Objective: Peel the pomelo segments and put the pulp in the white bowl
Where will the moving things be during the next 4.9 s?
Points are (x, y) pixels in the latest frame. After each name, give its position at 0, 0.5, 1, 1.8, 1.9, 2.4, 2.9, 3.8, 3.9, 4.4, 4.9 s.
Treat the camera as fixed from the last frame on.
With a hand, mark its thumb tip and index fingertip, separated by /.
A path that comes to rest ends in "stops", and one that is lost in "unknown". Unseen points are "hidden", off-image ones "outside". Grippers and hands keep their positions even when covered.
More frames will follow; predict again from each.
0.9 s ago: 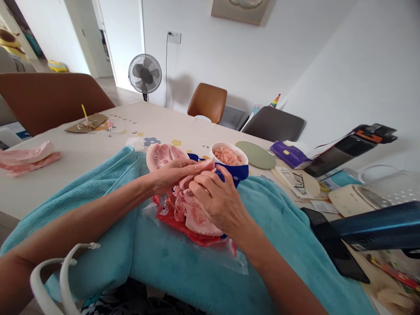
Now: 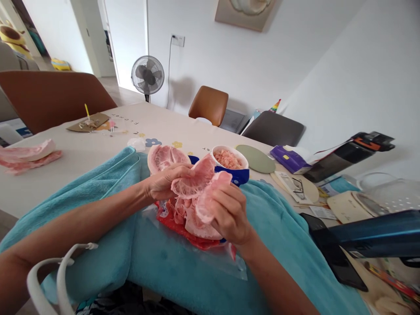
pink pomelo segment: (211, 194) (215, 181) (239, 165) (229, 182) (226, 182) (223, 177) (236, 173) (242, 166) (244, 161) (232, 162) (227, 164)
pink pomelo membrane piece: (193, 180) (183, 177) (182, 177) (196, 191) (197, 192) (192, 190) (173, 161) (196, 194) stops
left hand: (198, 173)/(202, 179) (185, 173)/(194, 176) (185, 177)/(195, 171) unknown
right hand: (206, 206)/(201, 211) (210, 191)/(217, 183) (246, 166)/(241, 164) (241, 161)/(234, 182) (239, 163)/(232, 181) (239, 163)/(228, 177) (255, 160)/(237, 177) (242, 165)/(241, 166) (248, 165)/(246, 164) (249, 165)/(243, 165) (240, 174)/(237, 176)

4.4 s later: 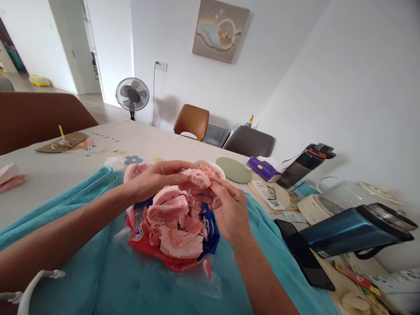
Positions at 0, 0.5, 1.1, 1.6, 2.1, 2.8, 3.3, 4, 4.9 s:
pink pomelo segment: (196, 179) (193, 180) (195, 181) (199, 184) (196, 181) (190, 180) (182, 184) (178, 187) (187, 191)
left hand: (192, 176)/(200, 170) (188, 179)/(198, 172) (189, 178)/(198, 174) (194, 182)/(203, 178) (191, 179)/(197, 175) (196, 182)/(197, 176) (187, 173)/(189, 177) (186, 177)/(186, 184) (191, 191)/(197, 188)
right hand: (210, 181)/(205, 180) (205, 188)/(202, 191) (206, 185)/(203, 189) (207, 193)/(205, 193) (202, 186)/(204, 188) (199, 193)/(196, 196) (212, 186)/(203, 193) (191, 196)/(188, 202) (203, 195)/(196, 200)

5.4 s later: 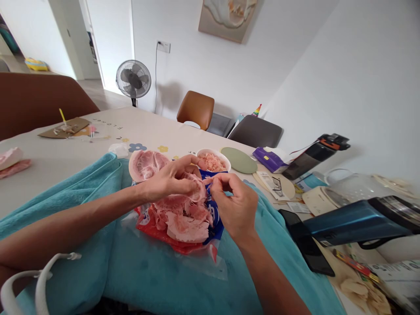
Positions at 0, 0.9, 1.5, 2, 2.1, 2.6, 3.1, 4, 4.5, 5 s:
pink pomelo segment: (196, 186) (197, 171) (196, 170) (199, 172) (197, 173) (192, 174) (196, 182) (192, 185) (192, 177) (191, 172)
left hand: (198, 188)/(206, 171) (201, 166)/(205, 162) (199, 163)/(196, 165) (198, 158)/(198, 169) (197, 158)/(196, 166) (201, 163)/(198, 167) (200, 164)/(198, 174) (200, 174)/(194, 176) (196, 162)/(191, 166) (203, 174)/(197, 170)
right hand: (217, 181)/(211, 187) (206, 185)/(197, 186) (195, 178)/(196, 177) (204, 171)/(205, 189) (203, 172)/(203, 190) (204, 179)/(196, 183) (204, 182)/(203, 189) (201, 187)/(202, 195) (201, 182)/(196, 180) (204, 183)/(200, 187)

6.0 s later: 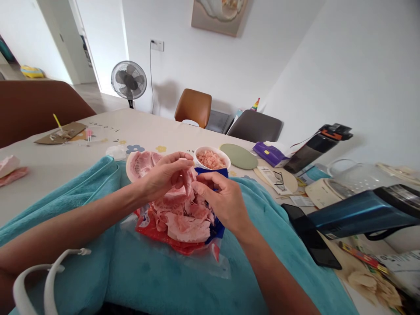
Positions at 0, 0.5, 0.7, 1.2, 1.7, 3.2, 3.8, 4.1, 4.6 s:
pink pomelo segment: (188, 179) (190, 180) (191, 182) (188, 188) (183, 180) (184, 186) (188, 184) (186, 185) (183, 187)
left hand: (194, 163)/(193, 160) (202, 172)/(199, 168) (203, 171)/(199, 171) (200, 180)/(200, 179) (193, 160)/(195, 165) (192, 175)/(188, 194) (189, 171)/(181, 188) (185, 175)/(179, 191) (182, 175)/(176, 191)
right hand: (194, 182)/(193, 181) (205, 183)/(197, 189) (208, 184)/(200, 192) (219, 175)/(209, 180) (208, 183)/(199, 185) (189, 180)/(190, 193) (188, 195)/(188, 198) (185, 197)/(183, 203) (180, 200)/(178, 205)

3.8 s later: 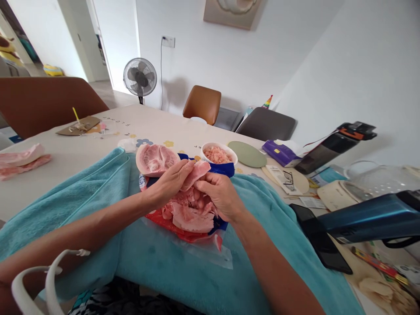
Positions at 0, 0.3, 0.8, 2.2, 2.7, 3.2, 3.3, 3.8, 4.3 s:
pink pomelo segment: (195, 175) (193, 176) (190, 177) (189, 176) (188, 176) (190, 178) (188, 176) (182, 182) (194, 176)
left hand: (197, 162)/(188, 178) (192, 166)/(186, 181) (190, 165)/(184, 181) (187, 165)/(182, 181) (187, 166)/(186, 177) (186, 169)/(185, 176) (186, 165)/(183, 179) (192, 173)/(186, 187) (196, 180)/(198, 182)
right hand: (194, 185)/(194, 188) (191, 188)/(190, 192) (186, 188)/(185, 194) (183, 187)/(181, 194) (183, 189)/(184, 194) (184, 194)/(184, 196) (183, 190)/(183, 195) (193, 185)/(182, 180) (203, 179)/(202, 180)

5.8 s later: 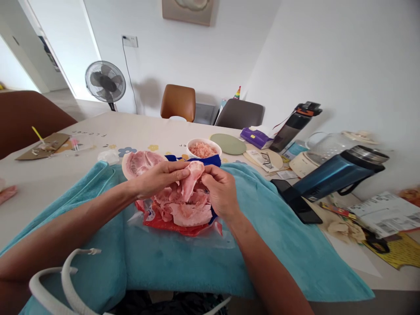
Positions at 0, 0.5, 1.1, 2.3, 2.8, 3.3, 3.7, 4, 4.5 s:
pink pomelo segment: (192, 179) (193, 178) (190, 184) (186, 181) (186, 179) (185, 178) (183, 181) (185, 183) (187, 181)
left hand: (191, 173)/(191, 182) (191, 174)/(197, 176) (192, 174)/(198, 176) (189, 179)/(191, 181) (191, 183)/(195, 174) (190, 181)/(182, 188) (186, 180)/(185, 184) (186, 181)/(188, 183) (189, 185)/(191, 185)
right hand: (200, 177)/(196, 178) (199, 180)/(199, 180) (201, 184)/(205, 188) (208, 182)/(209, 187) (191, 181)/(190, 176) (193, 183)/(190, 187) (196, 186)/(194, 186) (200, 185)/(196, 187) (187, 193)/(194, 186)

